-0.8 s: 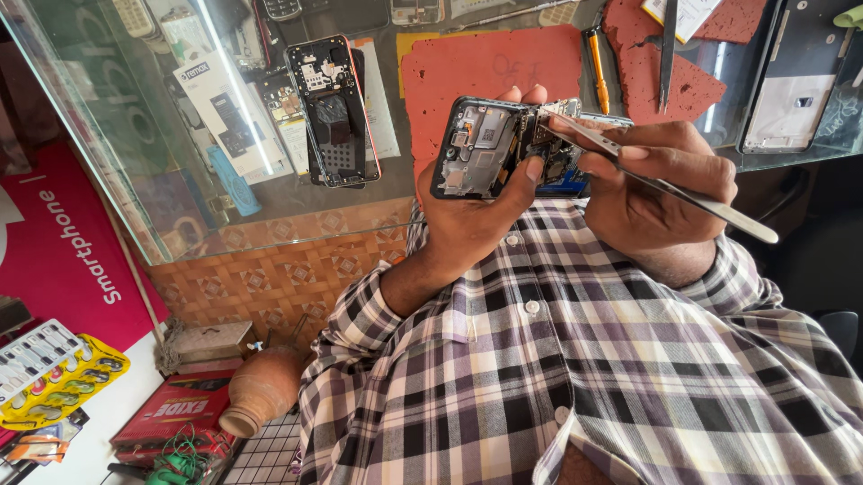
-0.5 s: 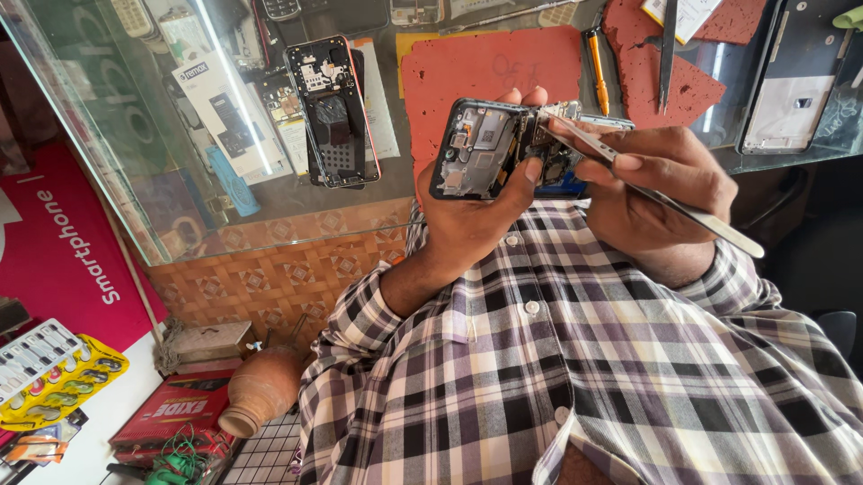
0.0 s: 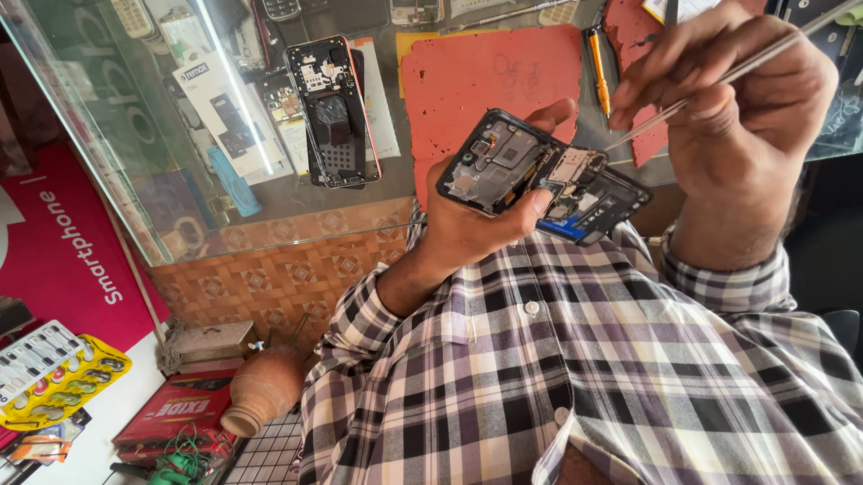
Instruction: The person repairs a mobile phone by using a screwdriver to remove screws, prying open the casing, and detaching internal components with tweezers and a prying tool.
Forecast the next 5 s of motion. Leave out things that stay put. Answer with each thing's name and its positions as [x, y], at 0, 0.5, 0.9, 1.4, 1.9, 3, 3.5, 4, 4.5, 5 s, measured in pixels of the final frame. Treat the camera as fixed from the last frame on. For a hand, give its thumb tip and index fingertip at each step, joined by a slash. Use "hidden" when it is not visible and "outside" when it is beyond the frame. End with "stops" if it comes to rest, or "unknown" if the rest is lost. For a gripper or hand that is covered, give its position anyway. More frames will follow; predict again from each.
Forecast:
opened smartphone with blue-labelled battery: [545, 176] [545, 180] [547, 182] [548, 186] [542, 200] stops
silver metal tweezers: [735, 71] [621, 115] [605, 127] [640, 99] [651, 176] [630, 199] [633, 193] [650, 200] [628, 208] [668, 221]
left hand: [541, 194]/[541, 127] [551, 202]/[560, 138] [554, 201]/[564, 149] [553, 202]/[563, 150] [536, 206]/[562, 153] [547, 203]/[562, 153] [546, 202]/[560, 154] [546, 206]/[561, 154] [546, 204]/[559, 168] [545, 206]/[576, 144]
right hand: [719, 74]/[708, 59] [611, 141]/[602, 120] [604, 154]/[599, 129] [622, 126]/[625, 112] [603, 167]/[607, 149] [601, 180]/[604, 166] [601, 178]/[612, 160] [603, 192]/[601, 169] [596, 186]/[609, 168] [613, 202]/[621, 183]

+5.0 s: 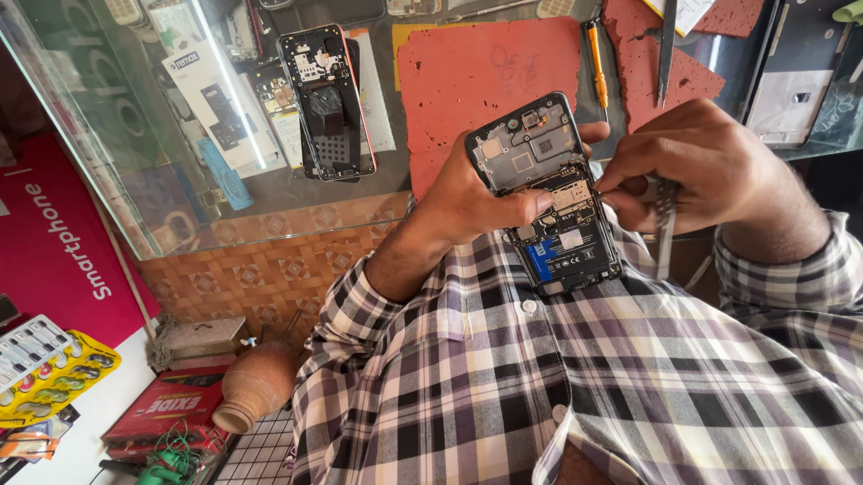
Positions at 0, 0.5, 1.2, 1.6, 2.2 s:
silver metal tweezers: [666, 216] [627, 225] [630, 224] [636, 221] [664, 176]
right hand: [610, 196]/[619, 177] [598, 195]/[613, 186] [594, 206]/[621, 188] [606, 190]/[620, 185] [617, 186]/[614, 160]

